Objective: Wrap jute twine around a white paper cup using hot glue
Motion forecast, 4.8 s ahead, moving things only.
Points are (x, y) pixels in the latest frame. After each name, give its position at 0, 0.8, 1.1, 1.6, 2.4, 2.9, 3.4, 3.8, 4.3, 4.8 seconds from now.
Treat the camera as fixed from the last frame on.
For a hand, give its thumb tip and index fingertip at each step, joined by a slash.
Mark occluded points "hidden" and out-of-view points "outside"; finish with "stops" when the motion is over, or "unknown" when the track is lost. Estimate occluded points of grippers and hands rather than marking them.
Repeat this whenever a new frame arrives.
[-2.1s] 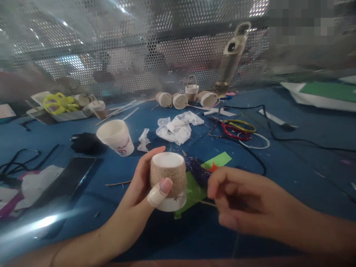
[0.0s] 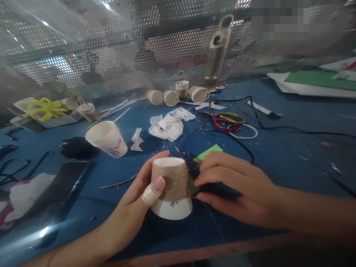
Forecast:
twine-wrapped white paper cup: (171, 188) (176, 193) (174, 191) (174, 193) (177, 201) (169, 193) (167, 192) (166, 192) (167, 192) (168, 195)
long jute twine strand: (196, 196) (198, 204) (199, 201) (200, 205) (202, 215) stops
left hand: (159, 171)/(167, 155) (167, 179)/(171, 158) (169, 173)/(169, 157) (170, 177)/(171, 159) (182, 182)/(177, 166) (164, 169)/(167, 158) (164, 167)/(166, 159) (164, 166)/(167, 159) (166, 167)/(167, 159) (167, 170)/(169, 160)
right hand: (199, 192)/(196, 188) (197, 195)/(202, 202) (204, 193)/(209, 204) (215, 206)/(216, 214) (225, 212)/(211, 216) (212, 190)/(199, 191) (216, 176)/(200, 182) (208, 176)/(199, 181) (209, 172)/(198, 176) (208, 175)/(199, 179)

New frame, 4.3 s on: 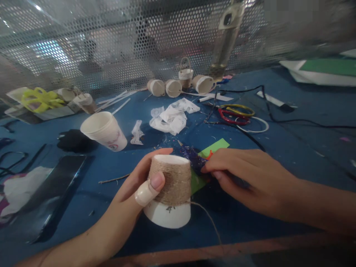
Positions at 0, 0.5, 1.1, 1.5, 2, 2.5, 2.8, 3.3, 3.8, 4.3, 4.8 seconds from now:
twine-wrapped white paper cup: (170, 191) (171, 193) (175, 200) (194, 225) (196, 230) (184, 215) (181, 209) (180, 209) (177, 205) stops
dark blue hot glue gun: (198, 162) (198, 162) (198, 162) (198, 162) (198, 162) (198, 162) (198, 162) (198, 162) (203, 164) (208, 166) (212, 165)
left hand: (169, 163)/(170, 153) (171, 167)/(172, 155) (180, 177)/(176, 160) (196, 261)/(206, 188) outside/(205, 186) (187, 226)/(188, 172) (196, 212)/(185, 170) (194, 209)/(183, 170) (191, 204)/(182, 169) (190, 195)/(180, 167) (190, 193)/(181, 167)
right hand: (216, 169)/(204, 173) (215, 172)/(204, 176) (207, 186)/(203, 183) (209, 187)/(206, 189) (209, 187)/(217, 196) (208, 187)/(216, 194) (208, 185)/(217, 195) (207, 182)/(209, 187) unknown

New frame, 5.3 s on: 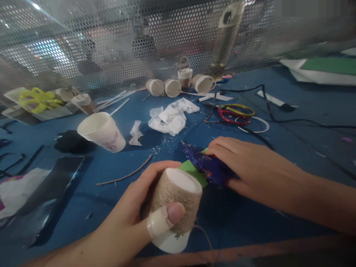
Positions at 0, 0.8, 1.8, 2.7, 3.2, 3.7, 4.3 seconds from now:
twine-wrapped white paper cup: (176, 208) (182, 217) (184, 220) (188, 224) (191, 229) (191, 231) (187, 223)
left hand: (191, 196)/(181, 171) (191, 233)/(195, 182) (191, 240)/(199, 184) (193, 256)/(197, 186) (200, 263)/(200, 185) (200, 265)/(198, 187) (193, 262)/(196, 183)

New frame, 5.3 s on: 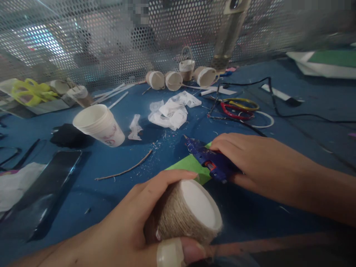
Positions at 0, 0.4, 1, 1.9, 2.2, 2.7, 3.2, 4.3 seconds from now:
twine-wrapped white paper cup: (188, 217) (187, 216) (189, 218) (192, 222) (192, 223) stops
left hand: (198, 247)/(205, 180) (189, 247)/(204, 181) (191, 248)/(200, 179) (192, 254)/(199, 181) (191, 261)/(198, 181) outside/(199, 183) outside/(198, 183) outside/(201, 184)

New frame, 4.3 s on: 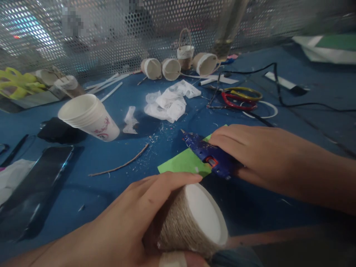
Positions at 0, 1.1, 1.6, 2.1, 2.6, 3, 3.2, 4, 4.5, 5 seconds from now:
twine-wrapped white paper cup: (191, 223) (195, 227) (193, 224) (183, 207) (160, 182) (161, 175) (164, 172) (161, 167) (155, 168) (155, 171)
dark blue hot glue gun: (215, 157) (216, 157) (215, 155) (215, 154) (215, 152) (215, 149) (215, 150) (269, 175) (269, 193) (263, 199)
left hand: outside/(201, 179) outside/(207, 178) outside/(200, 180) (193, 242)/(187, 165) (174, 168)/(157, 142) (175, 169)/(157, 139) (177, 176)/(161, 141) (176, 168)/(163, 143) (142, 135)/(161, 136) (149, 138)/(161, 139)

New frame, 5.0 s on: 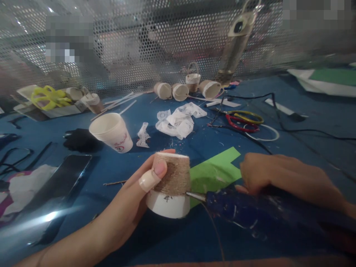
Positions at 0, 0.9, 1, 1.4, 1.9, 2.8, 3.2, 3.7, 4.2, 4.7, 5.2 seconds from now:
twine-wrapped white paper cup: (170, 185) (181, 198) (181, 198) (180, 198) (180, 198) (181, 197) (181, 198) (181, 198) (182, 199) (182, 198) (145, 202)
dark blue hot glue gun: (270, 219) (276, 229) (277, 230) (276, 230) (274, 230) (269, 225) (269, 226) (270, 226) (269, 231) (268, 230) (269, 161)
left hand: (169, 156)/(175, 155) (196, 177)/(190, 167) (198, 178)/(189, 167) (195, 178)/(186, 166) (197, 179)/(186, 165) (199, 179)/(189, 167) (199, 179)/(190, 168) (198, 183)/(190, 167) (200, 189)/(190, 169) (178, 166)/(181, 158) (155, 165)/(165, 149)
right hand: (237, 179)/(262, 201) (237, 209)/(266, 208) (236, 213)/(265, 210) (247, 182)/(268, 207) (244, 187)/(266, 206) (242, 180)/(262, 201) (246, 182)/(259, 199) (246, 185)/(256, 201) (254, 185)/(259, 204) (260, 188)/(259, 207) (243, 159)/(247, 156)

